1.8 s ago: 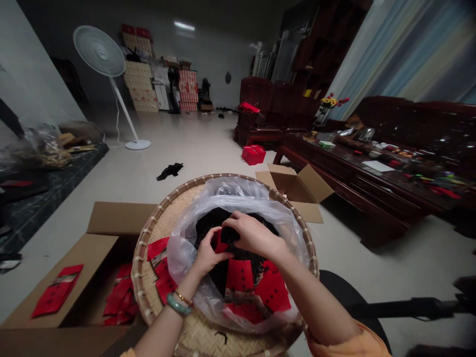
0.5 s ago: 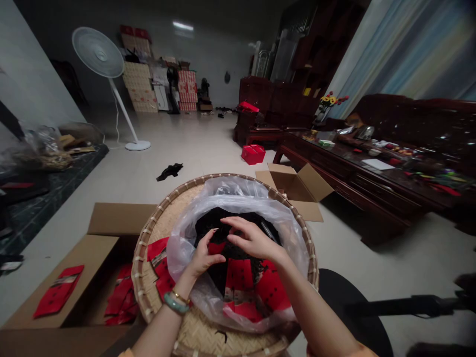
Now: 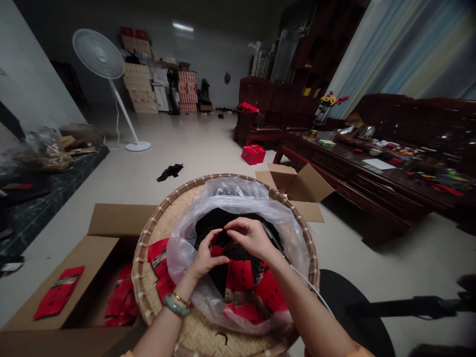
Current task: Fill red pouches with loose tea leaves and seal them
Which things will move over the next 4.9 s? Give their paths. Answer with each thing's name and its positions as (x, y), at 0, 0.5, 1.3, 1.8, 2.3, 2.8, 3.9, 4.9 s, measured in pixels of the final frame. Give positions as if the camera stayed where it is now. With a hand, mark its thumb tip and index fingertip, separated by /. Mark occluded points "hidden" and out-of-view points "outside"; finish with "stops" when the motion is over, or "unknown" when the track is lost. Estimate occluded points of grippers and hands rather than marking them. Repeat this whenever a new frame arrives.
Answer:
red tea pouch: (218, 250) (219, 248) (220, 254) (216, 256) (228, 252) (232, 258) (232, 276) (231, 265)
left hand: (230, 259)/(223, 230) (222, 261)/(224, 233) (218, 267)/(230, 242) (210, 241)/(223, 239) (226, 249)/(227, 247) (229, 260)/(229, 255) (238, 253)/(235, 253) (238, 256)/(238, 252)
right hand: (229, 233)/(224, 229) (237, 227)/(233, 222) (231, 234)/(227, 226) (229, 241)/(229, 234) (231, 252)/(234, 248) (236, 261)/(237, 253) (235, 250)/(234, 250) (268, 242)/(269, 228)

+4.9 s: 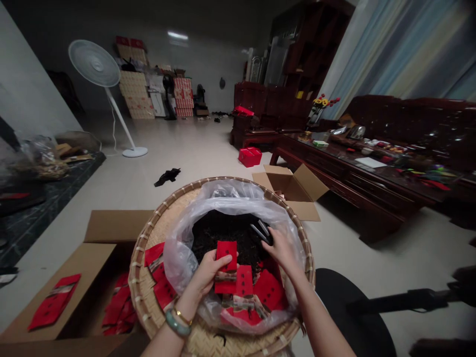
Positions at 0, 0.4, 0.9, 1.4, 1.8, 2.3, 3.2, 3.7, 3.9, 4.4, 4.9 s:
red tea pouch: (226, 266) (227, 275) (227, 276) (223, 276) stops
black corded heat sealer: (265, 236) (241, 248) (239, 249) (235, 248) stops
left hand: (233, 256)/(233, 253) (237, 261)/(236, 255) (229, 250)/(233, 247) (221, 241)/(228, 243) stops
right hand: (263, 241)/(265, 229) (244, 259)/(237, 244) (242, 256)/(233, 249) (237, 253)/(229, 247) stops

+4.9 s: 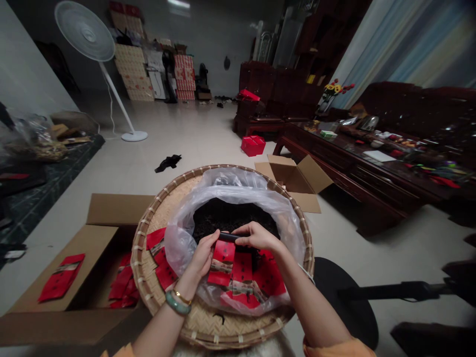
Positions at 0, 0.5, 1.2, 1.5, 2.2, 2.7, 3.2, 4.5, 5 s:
red tea pouch: (221, 264) (221, 259) (220, 251) (224, 255) (226, 250) (222, 253) (224, 258) hidden hidden
red tea pouch: (242, 274) (242, 274) (242, 274) (242, 274) (242, 274) (242, 274) (242, 274) (236, 262) (234, 260)
black corded heat sealer: (236, 238) (235, 235) (260, 231) (267, 243) stops
left hand: (222, 231)/(227, 233) (231, 244)/(232, 239) (221, 230)/(222, 234) (223, 232)/(224, 241) (224, 235)/(227, 232) (221, 236)/(222, 236) (226, 237)/(227, 238) (222, 237)/(225, 227) (237, 250)/(240, 245)
right hand: (237, 243)/(229, 237) (237, 242)/(231, 233) (254, 237)/(258, 224) (229, 235)/(229, 235) (236, 234)/(236, 233) (232, 241)/(232, 236) (231, 244)/(233, 241) (247, 248)/(243, 237) (245, 245)/(241, 239)

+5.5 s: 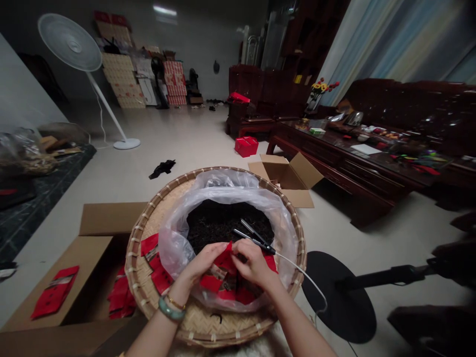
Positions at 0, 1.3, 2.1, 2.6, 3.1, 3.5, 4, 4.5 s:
red tea pouch: (221, 269) (226, 264) (220, 248) (196, 235) (196, 236) (198, 234) (210, 224) (209, 226)
handful of dark tea leaves: hidden hidden hidden hidden (216, 235) (224, 224) (219, 209) (210, 216)
left hand: (229, 245)/(233, 251) (230, 257)/(232, 258) (223, 252)/(223, 232) (204, 234)/(193, 221) (205, 236)/(193, 224) (207, 234)/(196, 220) (218, 227)/(209, 212) (217, 228)/(208, 213)
right hand: (235, 255)/(235, 260) (234, 264)/(222, 270) (224, 236)/(219, 245) (211, 255)/(209, 225) (215, 246)/(212, 230) (223, 229)/(218, 220) (221, 215)/(212, 207) (216, 218)/(205, 212)

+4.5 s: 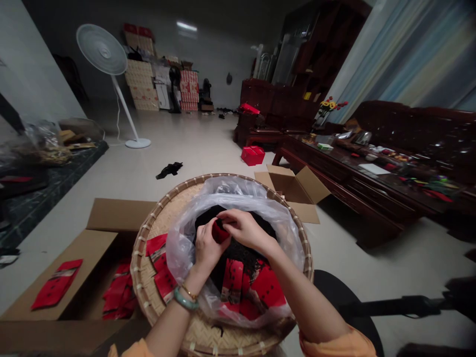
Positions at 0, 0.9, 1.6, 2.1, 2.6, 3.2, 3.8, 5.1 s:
red tea pouch: (220, 232) (220, 233) (218, 233) (229, 242) (230, 259) (230, 265) (227, 258) (230, 257)
left hand: (226, 235)/(218, 218) (226, 236)/(216, 219) (224, 237)/(220, 220) (226, 235)/(224, 232) (231, 243)/(232, 239) (231, 245)/(231, 244) (237, 250)/(236, 246) (238, 265)/(239, 245)
right hand: (228, 224)/(218, 218) (231, 224)/(221, 215) (224, 238)/(220, 231) (232, 232)/(233, 219) (232, 240)/(232, 240) (231, 243)/(232, 243) (249, 235)/(247, 230) (242, 256)/(238, 256)

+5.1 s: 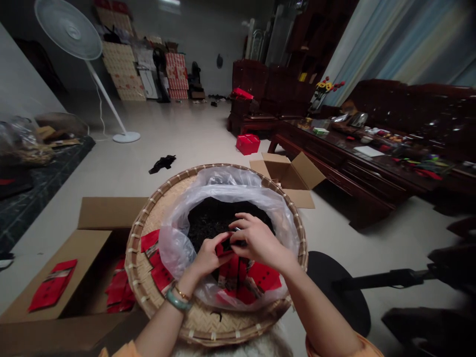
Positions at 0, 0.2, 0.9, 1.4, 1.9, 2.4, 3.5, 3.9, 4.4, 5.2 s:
left hand: (232, 256)/(233, 236) (232, 254)/(231, 235) (231, 245)/(227, 232) (227, 235)/(228, 234) (232, 244)/(231, 236) (234, 251)/(229, 236) (232, 255)/(235, 236) (234, 255)/(233, 236) (232, 257)/(234, 240) (228, 249)/(230, 236)
right hand: (234, 247)/(231, 247) (236, 242)/(233, 243) (229, 237)/(227, 235) (225, 231)/(230, 233) (224, 234)/(227, 232) (232, 226)/(226, 228) (246, 244)/(241, 246) (239, 244)/(237, 245) (236, 248)/(234, 248) (243, 216)/(238, 214)

